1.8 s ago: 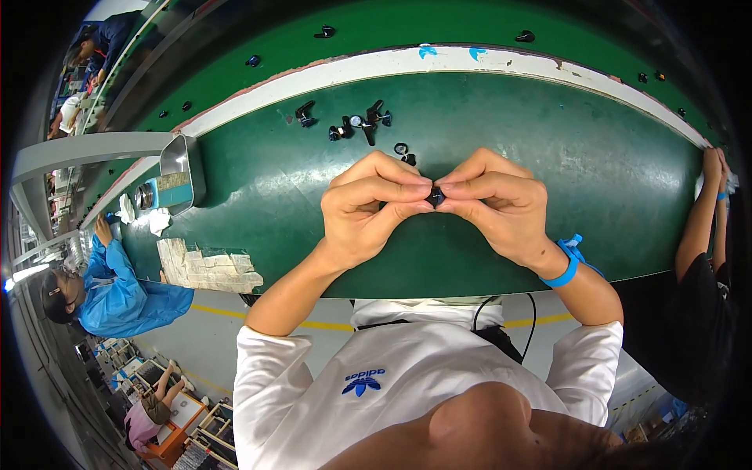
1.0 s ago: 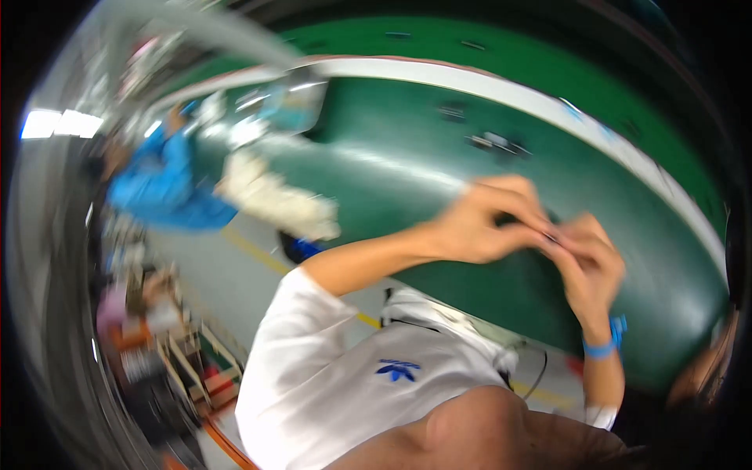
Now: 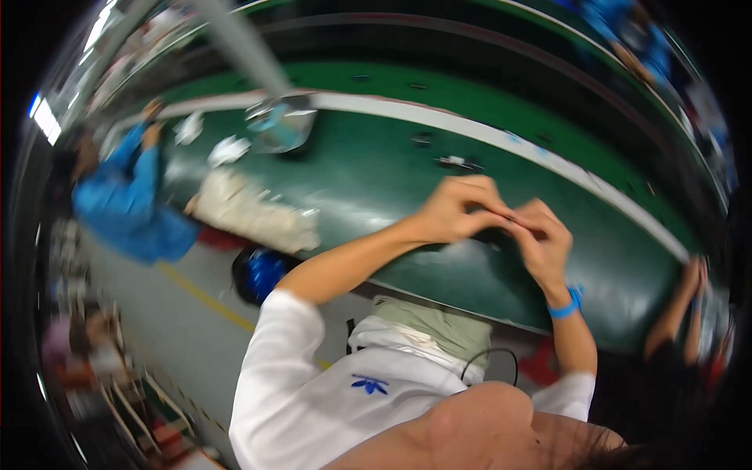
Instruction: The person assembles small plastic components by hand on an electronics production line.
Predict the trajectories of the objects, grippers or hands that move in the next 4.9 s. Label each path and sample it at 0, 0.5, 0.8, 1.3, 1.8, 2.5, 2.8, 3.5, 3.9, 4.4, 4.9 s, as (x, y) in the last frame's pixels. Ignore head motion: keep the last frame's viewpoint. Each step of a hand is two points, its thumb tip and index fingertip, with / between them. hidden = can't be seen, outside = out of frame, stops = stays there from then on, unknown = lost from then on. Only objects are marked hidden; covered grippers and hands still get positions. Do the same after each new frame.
left hand: (500, 222)/(508, 216) (502, 227)/(510, 214) (500, 222)/(509, 211) (500, 227)/(508, 218) (498, 226)/(507, 218) (494, 224)/(500, 215) (498, 231)/(506, 220) (497, 232)/(505, 223) (501, 237)/(507, 224) (496, 230)/(501, 221) (498, 231)/(504, 226)
right hand: (514, 223)/(515, 219) (515, 240)/(524, 221) (518, 233)/(523, 214) (519, 232)/(522, 221) (518, 231)/(526, 222) (512, 238)/(518, 220) (516, 237)/(523, 223) (516, 238)/(524, 225) (521, 237)/(530, 226) (513, 241)/(520, 224) (507, 242)/(519, 229)

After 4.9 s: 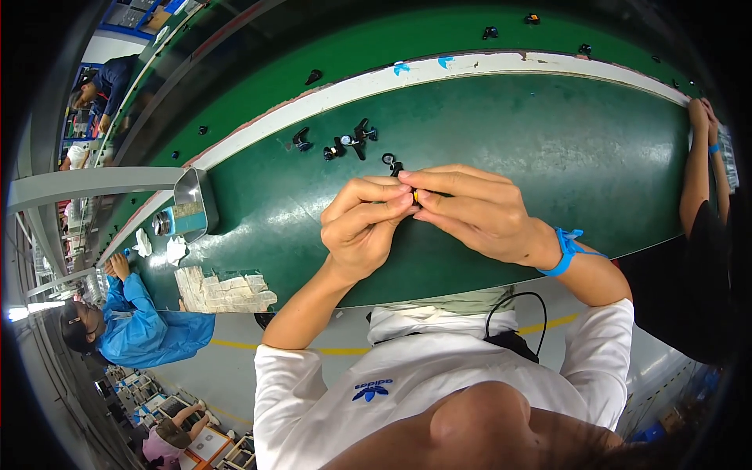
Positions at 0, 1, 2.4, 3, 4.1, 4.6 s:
black earbud: (416, 196) (423, 203) (405, 181) (418, 189) (411, 202) (410, 205)
left hand: (412, 204)/(409, 201) (410, 207)/(416, 194) (392, 188)/(391, 173) (406, 200)/(404, 186) (414, 212)/(411, 205) (412, 211)/(411, 210)
right hand: (426, 216)/(427, 196) (433, 205)/(437, 199) (436, 180)/(420, 164) (432, 203)/(425, 184) (434, 213)/(430, 203) (434, 215)/(430, 207)

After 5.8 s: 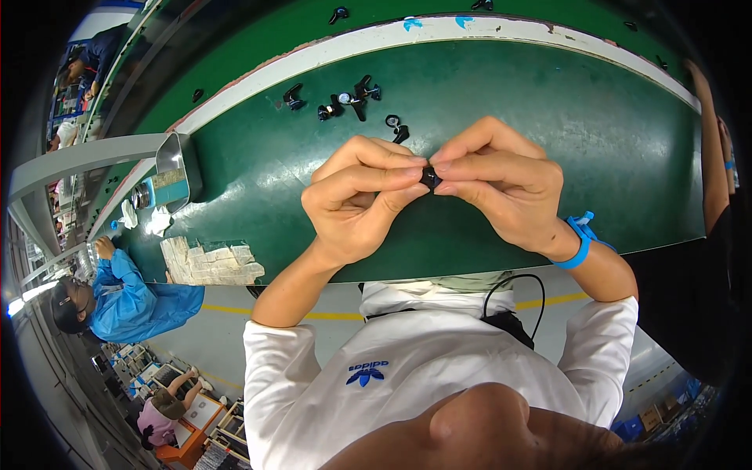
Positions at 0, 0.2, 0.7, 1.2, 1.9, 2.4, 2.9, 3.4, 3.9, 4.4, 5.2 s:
black earbud: (430, 177) (430, 180) (436, 190) (431, 136) (279, 95) (200, 89) stops
black earbud: outside outside outside outside (458, 39) (409, 102) (414, 126) (419, 156) (428, 166) (427, 165) (435, 178)
left hand: (420, 188)/(414, 177) (421, 189)/(416, 179) (425, 194)/(422, 186) (415, 150)/(418, 133) (337, 7)/outside (391, 95)/(408, 71) (406, 150)/(405, 123) (414, 162)/(415, 139) (414, 173)/(415, 155) (410, 176)/(410, 155) (421, 186)/(418, 178)
right hand: (442, 186)/(438, 171) (443, 189)/(439, 177) (447, 192)/(447, 190) (443, 151)/(435, 140) (448, 134)/(434, 128) (445, 128)/(439, 101) (437, 157)/(430, 126) (439, 163)/(431, 145) (441, 173)/(440, 146) (441, 178)/(439, 150) (440, 187)/(440, 169)

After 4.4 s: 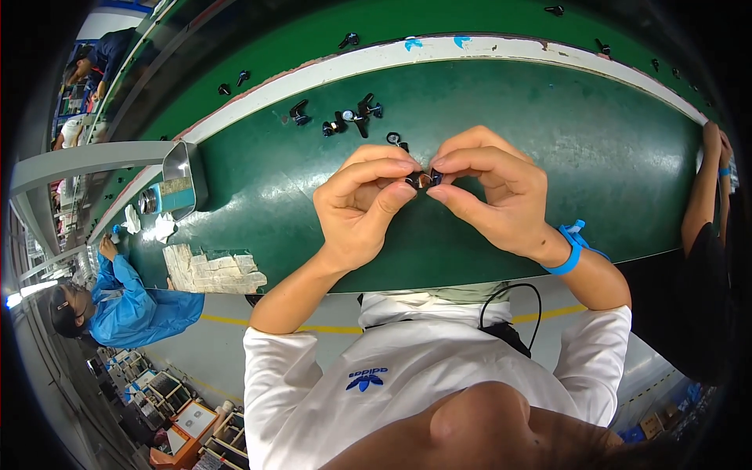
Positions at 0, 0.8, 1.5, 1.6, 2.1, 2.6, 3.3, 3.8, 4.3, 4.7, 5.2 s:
black earbud: (424, 180) (431, 191) (426, 196) (425, 198) (432, 180) (309, 29) (263, 33) stops
black earbud: (555, 9) (555, 9) (555, 9) (555, 9) (555, 9) (555, 9) (555, 9) outside (466, 137) (454, 140) (467, 154)
black earbud: (298, 113) (298, 113) (298, 113) (298, 113) (298, 113) (298, 113) (396, 121) (404, 124) stops
black earbud: (397, 141) (397, 141) (397, 141) (397, 141) (397, 141) (397, 141) (474, 135) (480, 140) stops
left hand: (409, 191)/(410, 170) (420, 200)/(417, 193) (421, 208)/(420, 199) (421, 209)/(420, 201) (416, 188)/(418, 175) (322, 36)/(318, 29) (414, 114)/(411, 97) (466, 8)/outside (417, 144)/(419, 118) (415, 155)/(421, 131) (429, 173)/(441, 148)
right hand: (439, 193)/(436, 166) (437, 201)/(437, 184) (438, 205)/(436, 186) (437, 208)/(435, 192) (436, 186)/(430, 171) (442, 135)/(433, 119) (471, 142)/(467, 122) (506, 76)/(502, 58) (458, 139)/(442, 109) (458, 153)/(440, 126) (456, 170)/(453, 146)

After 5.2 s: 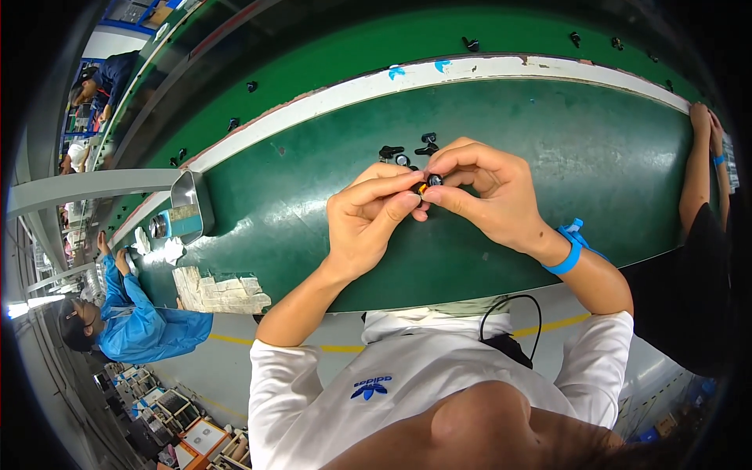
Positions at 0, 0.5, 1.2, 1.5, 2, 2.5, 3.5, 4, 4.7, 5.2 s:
black earbud: (427, 184) (422, 188) (374, 191) (370, 193) (364, 199) (380, 204) (306, 103) (289, 81) stops
black earbud: (428, 145) (428, 145) (428, 145) (428, 145) (428, 145) (428, 145) (428, 145) (427, 150) (416, 190) (418, 189)
left hand: (410, 199)/(420, 175) (416, 204)/(425, 176) (412, 199)/(416, 180) (415, 202)/(418, 186) (417, 213)/(419, 202) (421, 220)/(420, 210) (323, 78)/(318, 70) (432, 158)/(434, 134) (398, 197)/(403, 174) (394, 191)/(409, 174)
right hand: (435, 194)/(431, 172) (442, 201)/(435, 178) (440, 200)/(432, 178) (441, 200)/(435, 180) (441, 211)/(438, 198) (441, 219)/(440, 206) (467, 122)/(461, 113) (471, 128)/(465, 118) (439, 167)/(415, 175) (444, 201)/(440, 194)

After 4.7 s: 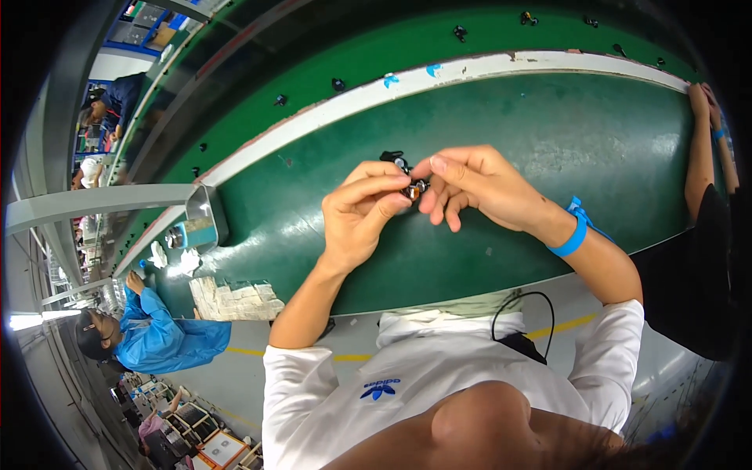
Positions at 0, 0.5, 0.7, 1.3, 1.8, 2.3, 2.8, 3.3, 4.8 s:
black earbud: (415, 189) (416, 187) (415, 189) (425, 202) (428, 208) (427, 209) (425, 212) (424, 216) (299, 147)
left hand: (399, 197)/(402, 175) (393, 191)/(407, 174) (401, 196)/(408, 173) (415, 213)/(414, 199) (420, 219)/(419, 206) (422, 221)/(418, 209) (419, 223)/(414, 213) (419, 224)/(416, 216) (293, 152)/(301, 132)
right hand: (434, 166)/(414, 176) (443, 198)/(437, 190) (438, 198)/(435, 187) (436, 211)/(433, 193) (439, 217)/(436, 202) (439, 219)/(438, 206) (438, 220)/(439, 208) (435, 224)/(439, 213) (437, 159)/(431, 160)

